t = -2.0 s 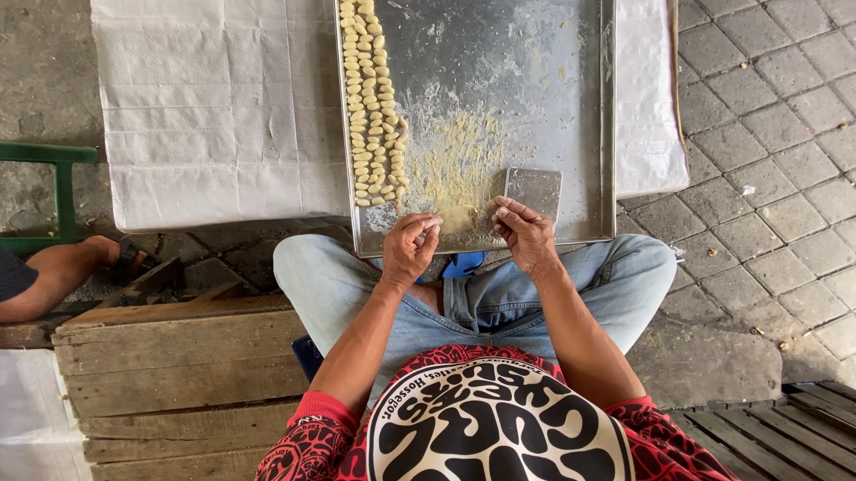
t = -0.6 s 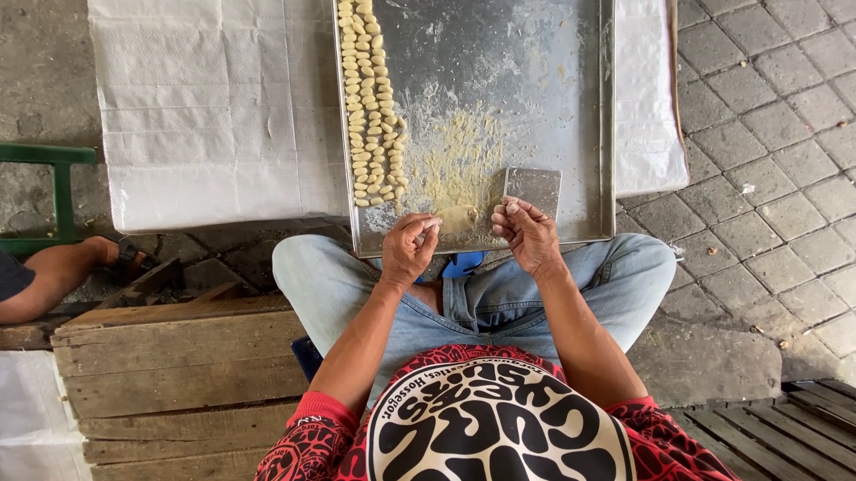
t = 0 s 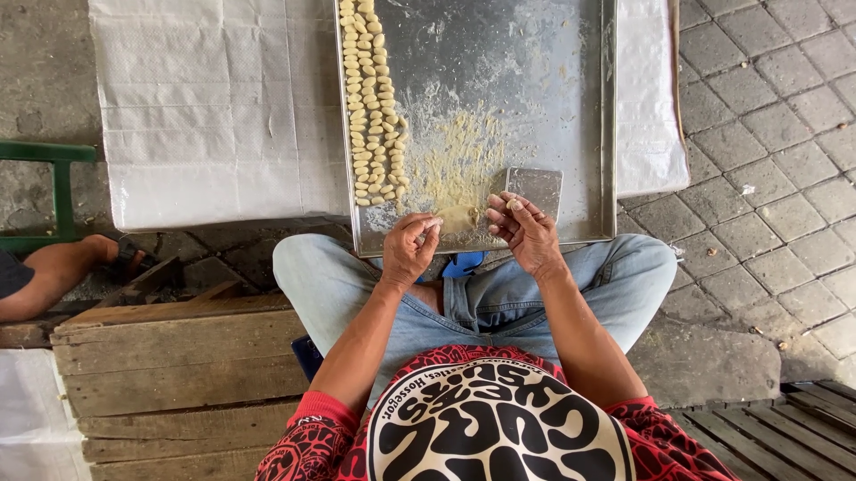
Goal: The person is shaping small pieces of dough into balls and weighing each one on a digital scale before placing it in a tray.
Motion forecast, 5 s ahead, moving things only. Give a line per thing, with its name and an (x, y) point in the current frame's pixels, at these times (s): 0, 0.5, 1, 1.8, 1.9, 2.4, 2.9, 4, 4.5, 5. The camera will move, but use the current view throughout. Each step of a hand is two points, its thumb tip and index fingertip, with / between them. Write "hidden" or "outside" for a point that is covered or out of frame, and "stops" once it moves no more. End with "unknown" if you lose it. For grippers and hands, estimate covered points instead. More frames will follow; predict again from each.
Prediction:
large dough lump: (456, 218) (456, 218) (456, 218) (456, 218) (456, 218) (456, 218) (456, 218) (456, 218) (465, 207) (487, 179)
small dough piece: hidden hidden hidden (421, 229) (421, 227) (421, 222) (395, 174) (410, 114) stops
left hand: (438, 227)/(439, 222) (437, 226)/(438, 222) (438, 225)/(438, 222) (433, 221)/(433, 219) (432, 218)/(432, 218) (431, 215)/(432, 209) (404, 173)/(399, 166) (440, 184)/(444, 168) (468, 217)/(467, 191) (481, 178)/(482, 162)
right hand: (517, 202)/(507, 195) (516, 203)/(511, 200) (515, 203)/(508, 195) (472, 178)/(472, 172) (459, 162)/(461, 156) (475, 191)/(468, 179) (456, 219)/(468, 191) (476, 211)/(481, 193) (560, 200)/(578, 185) (546, 191)/(569, 179)

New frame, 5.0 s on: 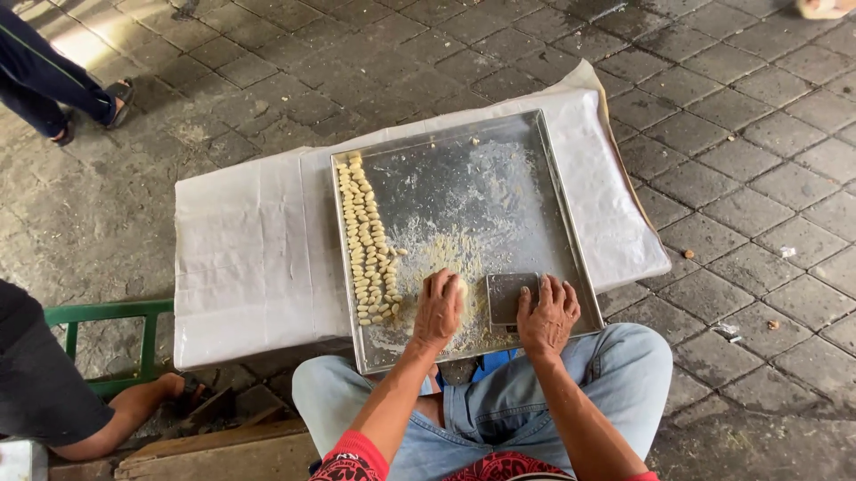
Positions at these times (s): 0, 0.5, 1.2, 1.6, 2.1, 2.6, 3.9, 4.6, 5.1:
large dough lump: (456, 289) (453, 286) (445, 286) (451, 271) (438, 315) (424, 323) (409, 317) (404, 335) (404, 335)
small dough piece: hidden hidden hidden hidden hidden hidden (482, 283) (429, 320) (424, 325)
left hand: (460, 288)/(460, 275) (468, 291)/(464, 283) (470, 293)/(456, 272) (464, 273)/(456, 276) (451, 319)/(439, 299) (442, 328)/(432, 306) (432, 322)/(419, 300) (425, 324)/(421, 316) (414, 323)/(413, 320)
right hand: (524, 290)/(542, 276) (523, 287)/(535, 276) (524, 291)/(537, 281) (522, 290)/(534, 279) (469, 314)/(468, 297) (437, 325)/(440, 322) (486, 289)/(491, 276) (429, 323)/(436, 320) (423, 327)/(429, 321)

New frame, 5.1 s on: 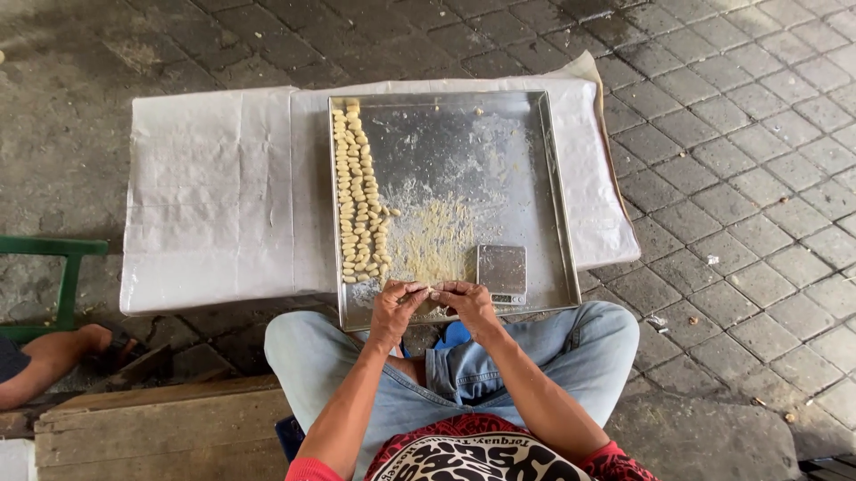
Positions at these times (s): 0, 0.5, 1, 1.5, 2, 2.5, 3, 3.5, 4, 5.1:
small dough piece: (433, 293) (439, 306) (435, 307) hidden hidden hidden hidden hidden hidden (372, 263)
left hand: (425, 290)/(423, 287) (429, 311)/(433, 310) (444, 322)/(430, 289) (484, 345)/(495, 343) (450, 372)/(436, 284) (472, 305)/(490, 290) (447, 266)/(475, 274) (446, 288)/(471, 279) (452, 278)/(488, 270) (373, 270)/(372, 264)
right hand: (433, 295)/(437, 291) (440, 322)/(438, 312) (443, 331)/(432, 314) (465, 307)/(457, 257) (464, 317)/(457, 255) (506, 303)/(496, 231) (462, 319)/(451, 251) (465, 274)/(482, 228) (488, 250)/(499, 213) (490, 291)/(494, 268)

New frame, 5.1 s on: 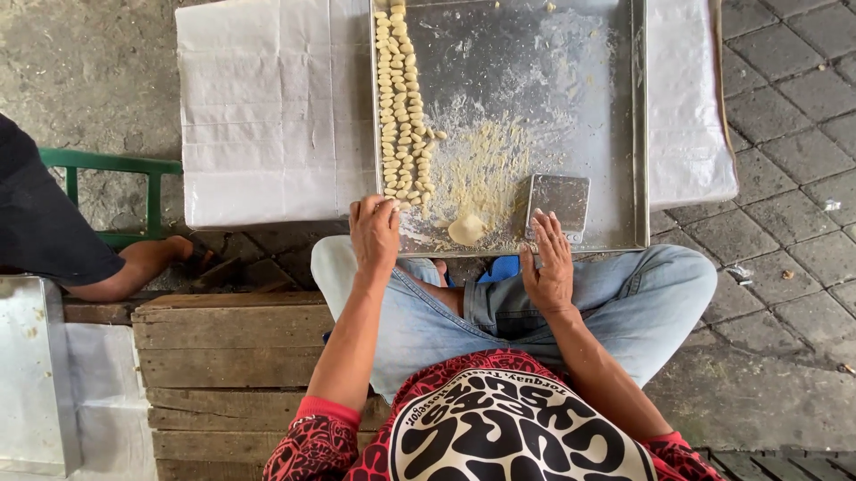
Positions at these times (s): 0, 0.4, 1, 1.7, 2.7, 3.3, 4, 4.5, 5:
large dough lump: (467, 227) (467, 227) (467, 221) (463, 231) (468, 230) (466, 230) (455, 243) stops
small dough piece: (395, 204) (386, 213) (371, 226) stops
small dough piece: hidden hidden hidden (475, 225) (536, 200) (533, 205) (482, 250) (475, 257) (473, 257)
left hand: (396, 212)/(395, 205) (391, 210)/(394, 207) (467, 233)/(464, 211) (469, 239)/(469, 217) (467, 239)/(471, 218) (469, 239)/(467, 222) (480, 257)/(476, 246) (477, 262)/(470, 257) (464, 260)/(470, 262)
right hand: (523, 245)/(531, 218) (519, 242)/(525, 219) (477, 234)/(478, 216) (467, 232)/(475, 230) (536, 201)/(542, 194) (537, 208)/(538, 202) (482, 252)/(486, 251) (484, 257)/(481, 262) (472, 264)/(470, 255)

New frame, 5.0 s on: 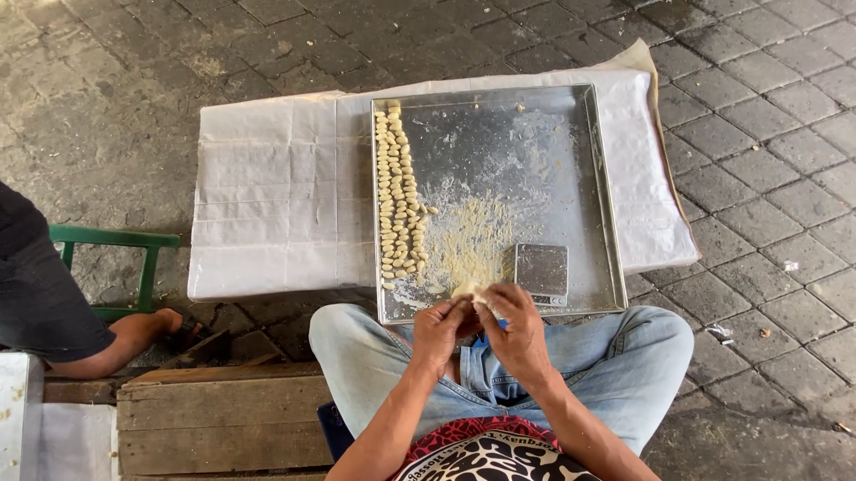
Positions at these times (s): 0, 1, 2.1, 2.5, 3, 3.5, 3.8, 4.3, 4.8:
small dough piece: (477, 299) hidden hidden hidden (468, 325) (388, 296) (376, 269) hidden hidden
left hand: (470, 302)/(476, 305) (460, 335)/(513, 288) (489, 343)/(520, 297) (483, 330)/(517, 308) (470, 321)/(479, 311) (397, 283)/(393, 276) (377, 266)/(376, 265) (384, 258)/(376, 251) (384, 240)/(377, 233)
right hand: (478, 304)/(475, 297) (549, 337)/(553, 251) (583, 347)/(583, 275) (533, 369)/(541, 305) (521, 324)/(538, 291) (480, 316)/(481, 295) (482, 309)/(482, 291) (485, 300)/(480, 297) (480, 297)/(476, 291)

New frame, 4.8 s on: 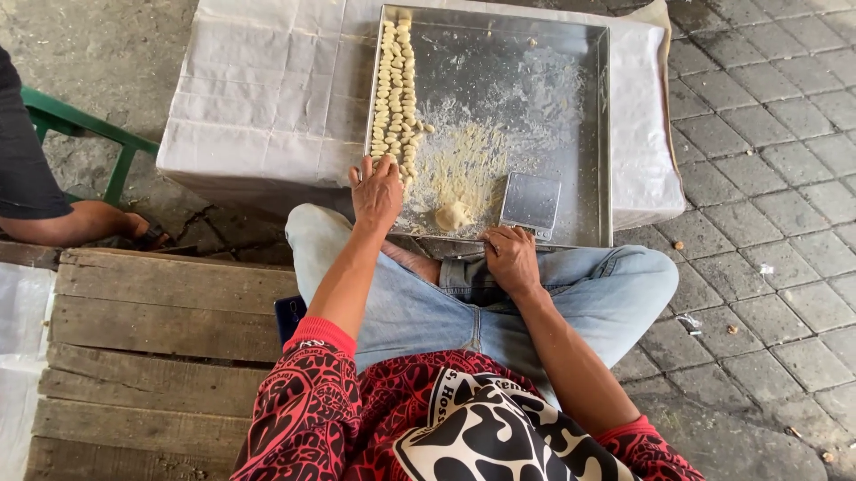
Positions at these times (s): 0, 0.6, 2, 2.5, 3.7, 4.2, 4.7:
left hand: (398, 182)/(393, 173) (457, 224)/(455, 197) (460, 227)/(455, 236) (461, 231)/(458, 238) (461, 231)/(462, 231) (464, 234)/(464, 232) (498, 240)/(504, 229)
right hand: (483, 243)/(480, 238) (469, 219)/(472, 214) (468, 238)/(473, 232) (466, 245)/(472, 231) (467, 242)/(471, 237) (467, 244)/(470, 234) (508, 234)/(498, 170)

